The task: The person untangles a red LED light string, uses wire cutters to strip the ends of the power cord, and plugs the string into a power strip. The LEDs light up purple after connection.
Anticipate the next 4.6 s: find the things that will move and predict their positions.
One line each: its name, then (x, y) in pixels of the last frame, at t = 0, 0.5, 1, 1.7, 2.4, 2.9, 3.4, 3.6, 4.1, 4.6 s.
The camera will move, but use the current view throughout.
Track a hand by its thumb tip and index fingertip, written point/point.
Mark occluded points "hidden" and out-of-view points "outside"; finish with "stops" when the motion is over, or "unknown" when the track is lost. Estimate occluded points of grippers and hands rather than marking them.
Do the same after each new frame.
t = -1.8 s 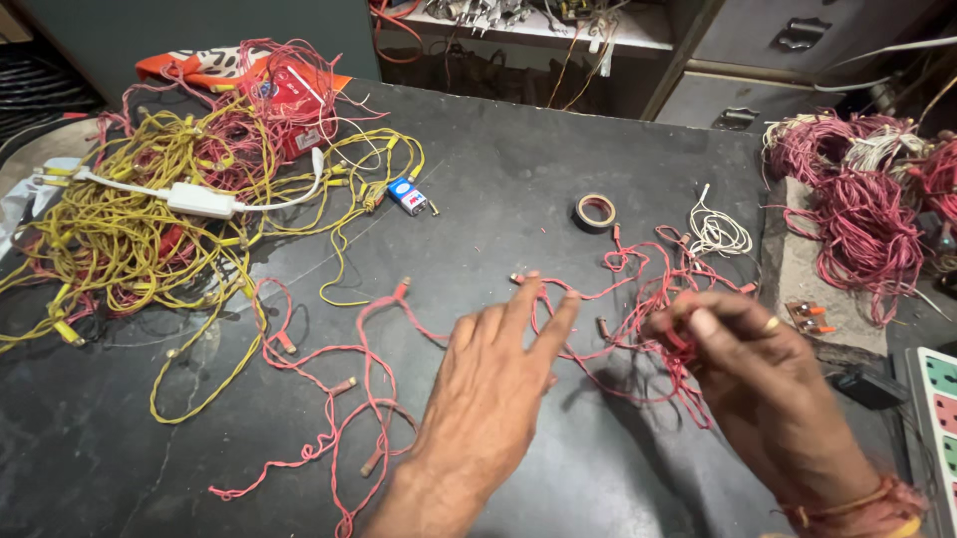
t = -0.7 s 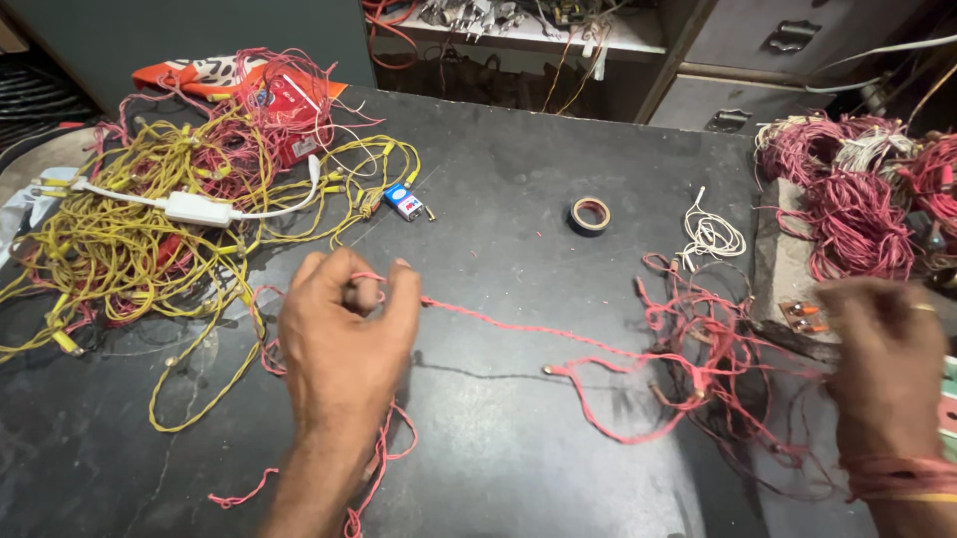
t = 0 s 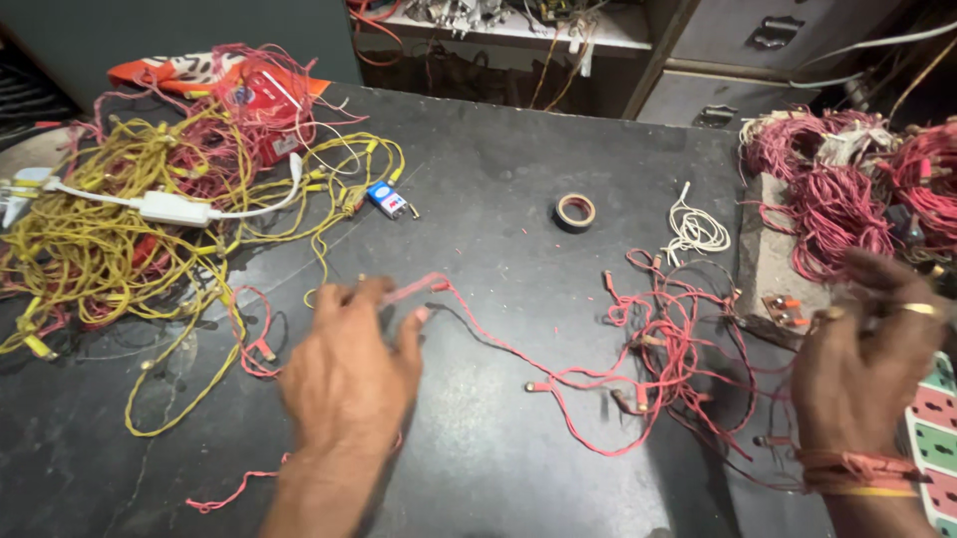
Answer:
red LED light string: (561, 374) (547, 374) (533, 361) (608, 355) (603, 374) (600, 311) (603, 295) (601, 295) (585, 351) (572, 298)
left hand: (419, 319)/(385, 284) (389, 296)/(368, 271) (621, 409)/(622, 366) (572, 353)/(578, 339) (561, 389)/(591, 370) (552, 330)/(554, 310) (429, 265)/(417, 265) (387, 253)/(376, 265) (411, 262)/(399, 272) (258, 238)/(267, 241)
right hand: (849, 288)/(853, 265) (807, 307)/(801, 297) (668, 360)/(660, 316) (711, 324)/(704, 293) (612, 374)/(617, 337) (780, 282)/(781, 286) (862, 293)/(847, 302) (895, 299)/(869, 299) (708, 343)/(694, 277) (767, 293)/(770, 295)

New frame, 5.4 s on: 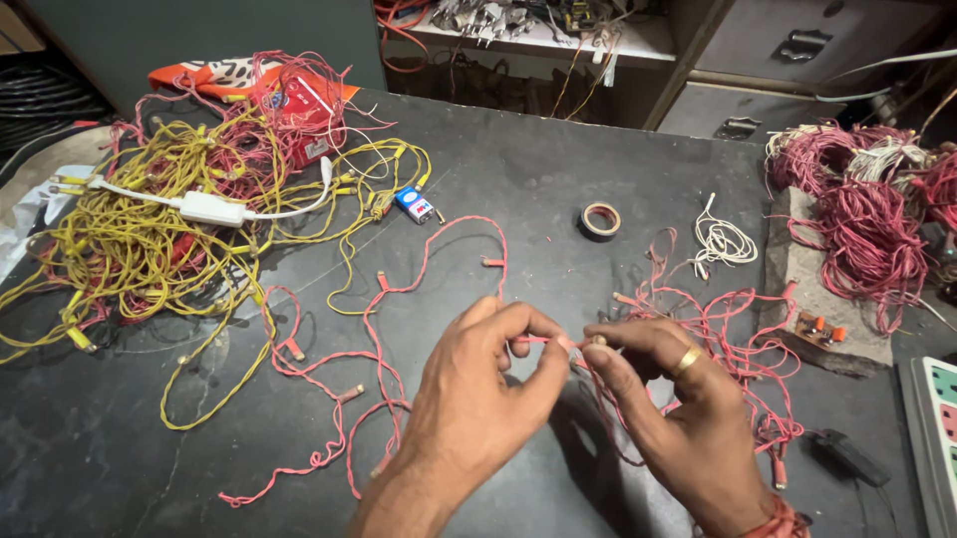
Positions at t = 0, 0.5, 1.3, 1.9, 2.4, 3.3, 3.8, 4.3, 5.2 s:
red LED light string: (577, 350) (562, 338) (592, 344) (589, 355) (574, 359) (579, 360) (588, 345) (603, 289) (600, 336)
left hand: (565, 350)/(555, 340) (500, 287)/(499, 291) (572, 347)/(574, 334) (609, 389)/(587, 380) (590, 387)/(568, 376) (589, 366)/(541, 274) (568, 332)/(560, 328) (499, 270)/(512, 277) (532, 292)/(543, 301)
right hand: (596, 361)/(596, 332) (595, 411)/(583, 387) (625, 370)/(613, 312) (614, 373)/(598, 331) (601, 380)/(590, 361) (621, 385)/(615, 355) (644, 369)/(633, 341) (900, 294)/(901, 322) (656, 352)/(659, 350)

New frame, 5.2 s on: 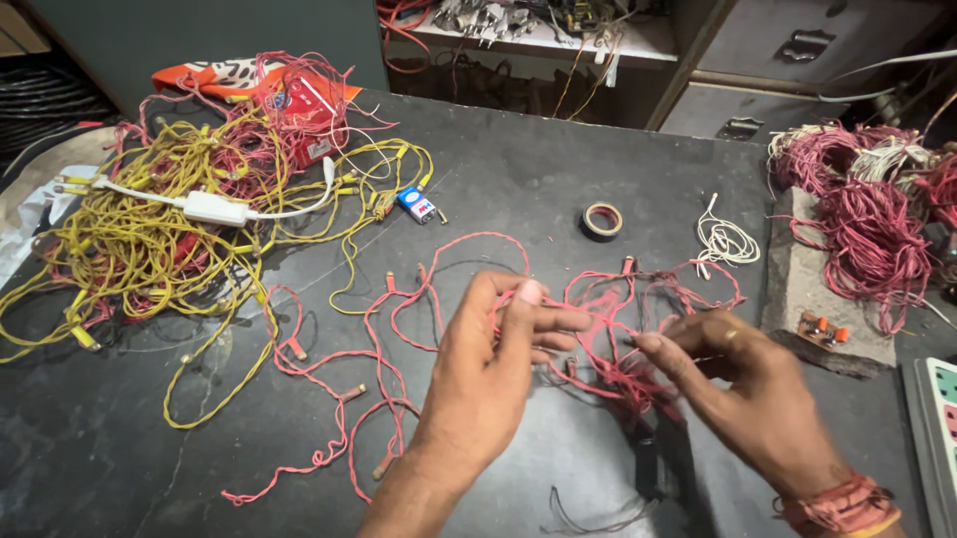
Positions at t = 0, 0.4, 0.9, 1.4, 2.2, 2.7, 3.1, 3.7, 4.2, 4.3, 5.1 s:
red LED light string: (601, 336) (599, 337) (563, 313) (586, 321) (577, 240) (553, 304) (556, 353) (560, 363) (584, 372) (586, 366) (580, 365)
left hand: (532, 291)/(544, 301) (535, 299)/(544, 305) (348, 240)/(384, 242) (490, 272)/(520, 298) (387, 221)/(419, 232) (381, 242)/(399, 270) (468, 316)/(462, 350) (548, 337)/(539, 325) (580, 344)/(589, 339) stops
right hand: (657, 352)/(660, 350) (679, 358)/(669, 339) (898, 310)/(882, 290) (682, 353)/(689, 280) (861, 309)/(864, 293) (758, 387)/(740, 345) (591, 379)/(584, 356) (602, 389)/(590, 372) (579, 408)/(574, 390) (580, 404)/(575, 386) (606, 384)/(599, 386)

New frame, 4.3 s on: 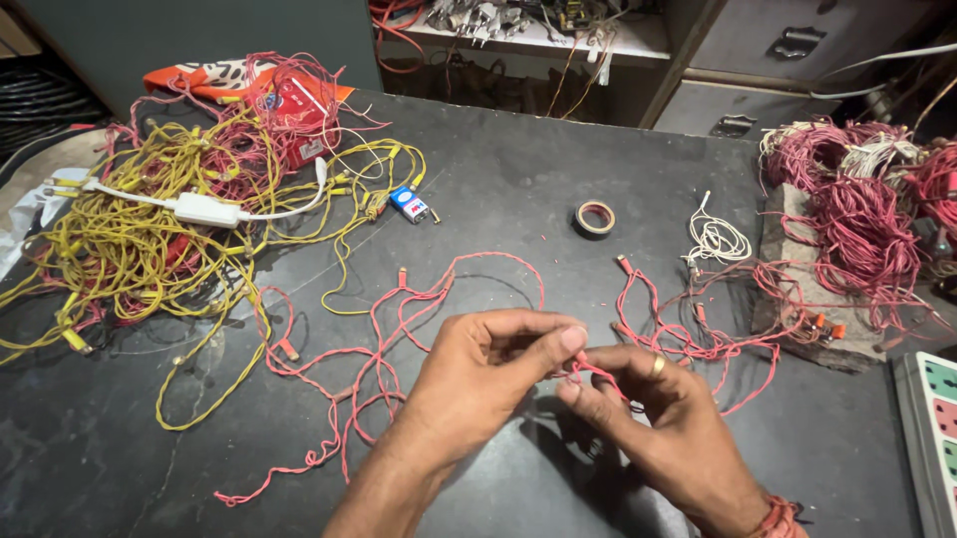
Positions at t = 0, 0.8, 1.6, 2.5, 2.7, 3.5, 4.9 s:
red LED light string: (580, 363) (574, 363) (577, 361) (551, 362) (550, 355) (596, 388) (580, 373)
left hand: (572, 339)/(582, 337) (570, 339)/(576, 335) (568, 338)/(567, 344) (483, 328)/(452, 319) (520, 327)/(477, 281) (601, 393)/(587, 370) (555, 391)/(563, 379)
right hand: (574, 402)/(570, 384) (600, 381)/(593, 383) (600, 371)/(596, 372) (675, 351)/(662, 313) (651, 365)/(631, 324) (668, 347)/(672, 323) (607, 348)/(587, 348)

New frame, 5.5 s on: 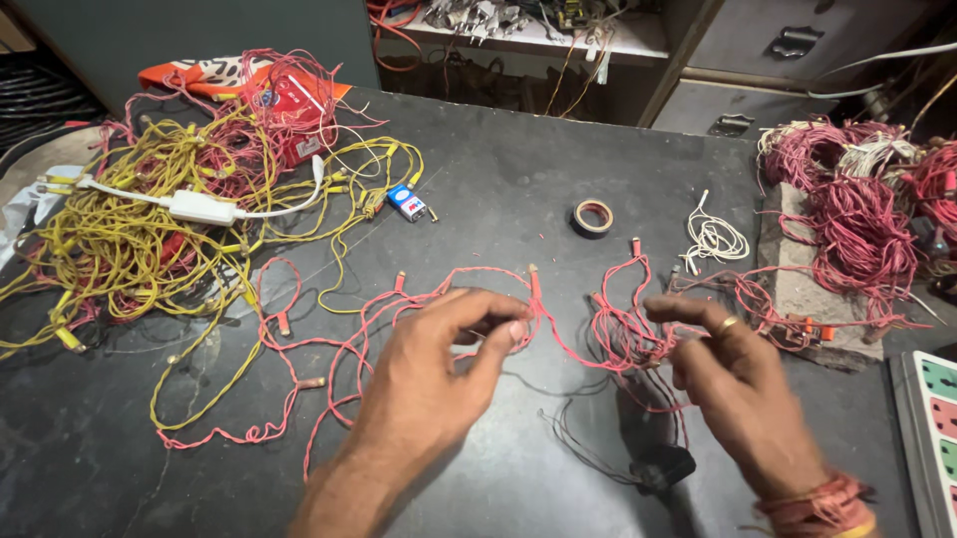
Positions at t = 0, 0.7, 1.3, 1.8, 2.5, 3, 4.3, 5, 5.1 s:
red LED light string: (553, 332) (582, 328) (597, 315) (595, 342) (567, 356) (574, 361) (586, 372) (582, 345) (585, 350)
left hand: (519, 328)/(520, 309) (538, 358)/(501, 259) (577, 333)/(576, 315) (591, 365)/(586, 328) (562, 326)/(565, 305) (566, 330)/(569, 311) (569, 396)/(552, 392) (555, 345)/(542, 355) (558, 352)/(544, 364)
right hand: (675, 344)/(655, 305) (626, 368)/(626, 346) (659, 347)/(660, 332) (613, 364)/(610, 339) (592, 386)/(587, 370) (574, 395)/(575, 384) (635, 390)/(643, 333) (653, 367)/(626, 344) (641, 359)/(616, 346)

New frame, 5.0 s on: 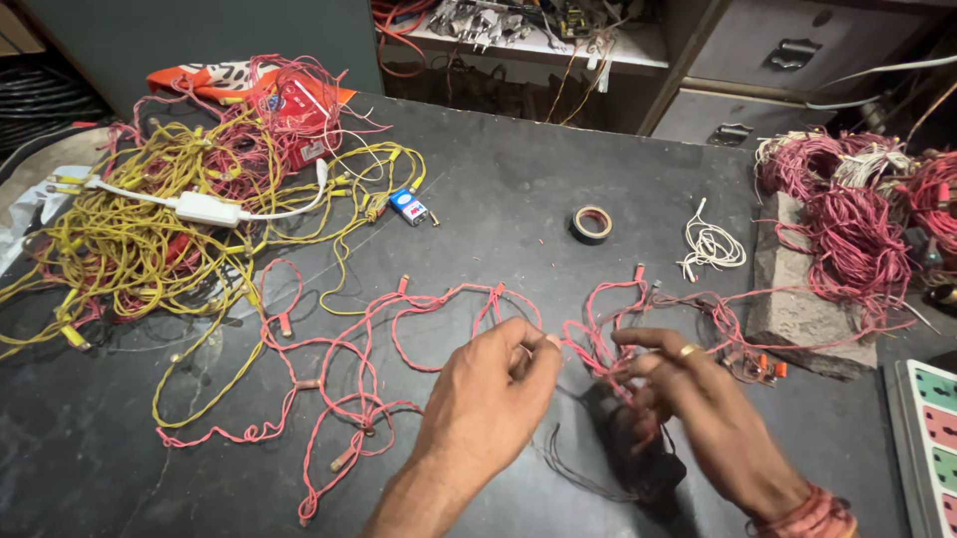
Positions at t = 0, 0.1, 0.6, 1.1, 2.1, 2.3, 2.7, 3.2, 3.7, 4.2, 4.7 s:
red LED light string: (580, 350) (583, 355) (596, 362) (594, 300) (567, 237) (550, 321) (552, 359) (537, 338) (566, 343) (565, 352) (564, 351)
left hand: (553, 349)/(541, 359) (556, 356)/(543, 368) (561, 366)/(547, 375) (452, 277)/(468, 301) (442, 273)/(464, 294) (506, 330)/(508, 353) (526, 365)/(517, 371) (534, 377)/(498, 332) (551, 332)/(563, 333) (549, 334)/(565, 343) (547, 329)/(563, 341)
right hand: (650, 372)/(623, 350) (638, 365)/(614, 352) (688, 357)/(655, 327) (778, 350)/(736, 335) (775, 322)/(786, 307) (683, 338)/(710, 297) (614, 379)/(634, 304) (589, 396)/(575, 369) (586, 382)/(586, 353) (591, 380)/(589, 361) (575, 393)/(572, 387)

